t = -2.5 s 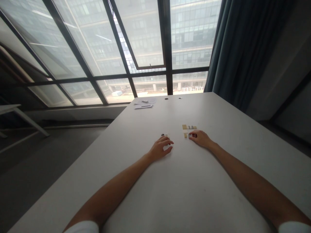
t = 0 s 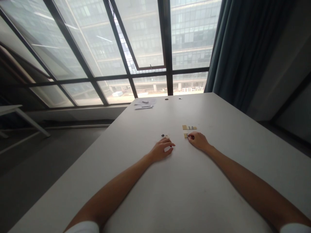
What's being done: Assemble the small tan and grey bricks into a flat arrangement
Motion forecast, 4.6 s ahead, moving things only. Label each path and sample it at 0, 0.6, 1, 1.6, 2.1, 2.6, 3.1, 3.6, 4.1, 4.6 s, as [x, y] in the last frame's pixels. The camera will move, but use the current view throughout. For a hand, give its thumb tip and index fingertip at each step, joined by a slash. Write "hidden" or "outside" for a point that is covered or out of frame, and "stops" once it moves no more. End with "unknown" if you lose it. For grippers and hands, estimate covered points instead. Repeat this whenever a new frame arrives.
small white brick: hidden hidden hidden hidden hidden hidden [163, 136] [175, 149] stops
left hand: [172, 148]/[176, 147] [160, 135]/[164, 135] [159, 136]/[162, 136] [165, 139]/[167, 134] [162, 139]/[163, 138] [162, 139]/[162, 138] [162, 135]/[163, 136] [175, 150]/[176, 150] [176, 150]/[175, 150] [177, 153]/[176, 150]
right hand: [189, 138]/[188, 137] [193, 133]/[190, 134] [186, 144]/[182, 146] [184, 148]/[184, 151] [184, 148]/[184, 151] [184, 148]/[183, 151] [184, 148]/[183, 151] [181, 148]/[178, 149] [175, 151]/[174, 150] [176, 151]/[177, 150]

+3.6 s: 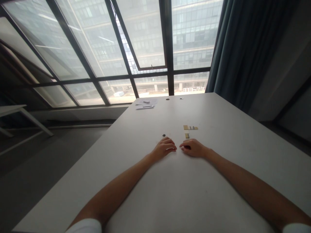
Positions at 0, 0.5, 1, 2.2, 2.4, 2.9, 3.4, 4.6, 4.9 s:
small white brick: [176, 149] [176, 149] [177, 150] [177, 149] [177, 149] [177, 149] [177, 149] [177, 149] [180, 143]
right hand: [183, 149]/[180, 149] [176, 151]/[175, 151] [177, 152]/[178, 150] [177, 151]/[178, 150] [177, 151]/[177, 150] [177, 151]/[178, 150] [177, 151]/[178, 150] [178, 151]/[178, 150] [180, 145]/[180, 144]

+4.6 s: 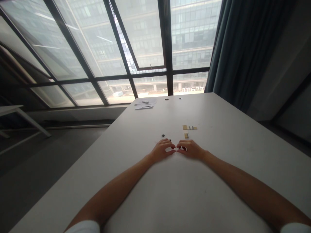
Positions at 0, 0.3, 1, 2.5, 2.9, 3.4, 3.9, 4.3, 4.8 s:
small white brick: [176, 149] [179, 143] [191, 135] stops
left hand: [176, 151]/[175, 149] [174, 147]/[174, 148] [171, 146]/[174, 140] [172, 146]/[176, 141] [172, 146]/[176, 147] [173, 147]/[176, 149] [173, 147]/[176, 150] [176, 152]/[176, 154] [175, 155]/[177, 154]
right hand: [177, 150]/[177, 150] [179, 145]/[180, 144] [191, 137]/[192, 136] [192, 137]/[191, 138] [191, 137]/[191, 139] [191, 137]/[191, 139] [197, 127]/[197, 132] [180, 151]/[182, 155] [180, 151]/[180, 154]

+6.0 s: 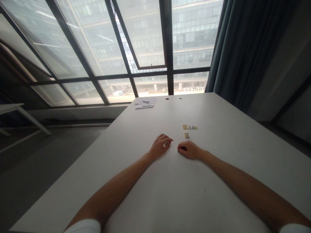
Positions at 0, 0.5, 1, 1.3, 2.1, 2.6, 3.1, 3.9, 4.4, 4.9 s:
dark grey square brick: [163, 135] [163, 135] [163, 136] [162, 138] [174, 146] stops
left hand: [171, 142]/[173, 142] [160, 137]/[163, 132] [161, 138]/[164, 135] [163, 138]/[164, 137] [174, 148]/[176, 142] [175, 149]/[177, 143] [174, 148]/[174, 147] stops
right hand: [180, 150]/[179, 152] [179, 150]/[179, 152] [179, 150]/[179, 152] [179, 150]/[179, 152] [179, 149]/[176, 147] stops

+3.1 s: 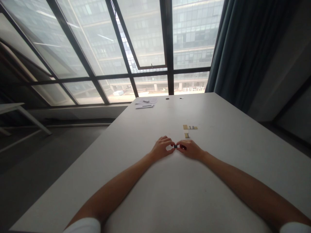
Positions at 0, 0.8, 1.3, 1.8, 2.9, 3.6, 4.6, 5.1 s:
dark grey square brick: [175, 146] [176, 147] [175, 146] [175, 148] [175, 146] [176, 146] [181, 136] [195, 129]
left hand: [174, 148]/[175, 147] [175, 148]/[174, 147] [175, 148]/[175, 147] [176, 148]/[174, 149] [175, 148]/[174, 146] [175, 148]/[174, 146] [171, 144]/[173, 138] [170, 142]/[172, 137]
right hand: [177, 148]/[177, 147] [178, 148]/[176, 147] [177, 148]/[175, 147] [178, 147]/[176, 148] [177, 148]/[176, 146] [177, 148]/[176, 146] [182, 137]/[182, 136] [197, 130]/[195, 129]

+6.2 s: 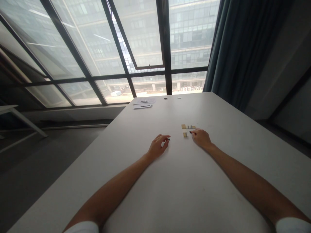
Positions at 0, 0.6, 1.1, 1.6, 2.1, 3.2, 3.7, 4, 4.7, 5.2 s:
small cream brick: hidden hidden hidden hidden hidden hidden [163, 139] [163, 137] [172, 145] [174, 148]
left hand: [168, 141]/[171, 137] [168, 141]/[171, 137] [162, 137]/[165, 136] [160, 137]/[164, 136] [172, 149]/[174, 149] [162, 138]/[164, 138] [163, 139]/[163, 139] [162, 136]/[162, 136] [171, 146]/[171, 144] [173, 149]/[174, 148]
right hand: [193, 133]/[191, 133] [192, 132]/[190, 132] [192, 132]/[190, 132] [193, 131]/[190, 130] [180, 147]/[177, 148] [179, 149]/[176, 150] [179, 149]/[176, 150] [179, 149]/[176, 150] [176, 148]/[175, 145] [176, 151]/[175, 148]

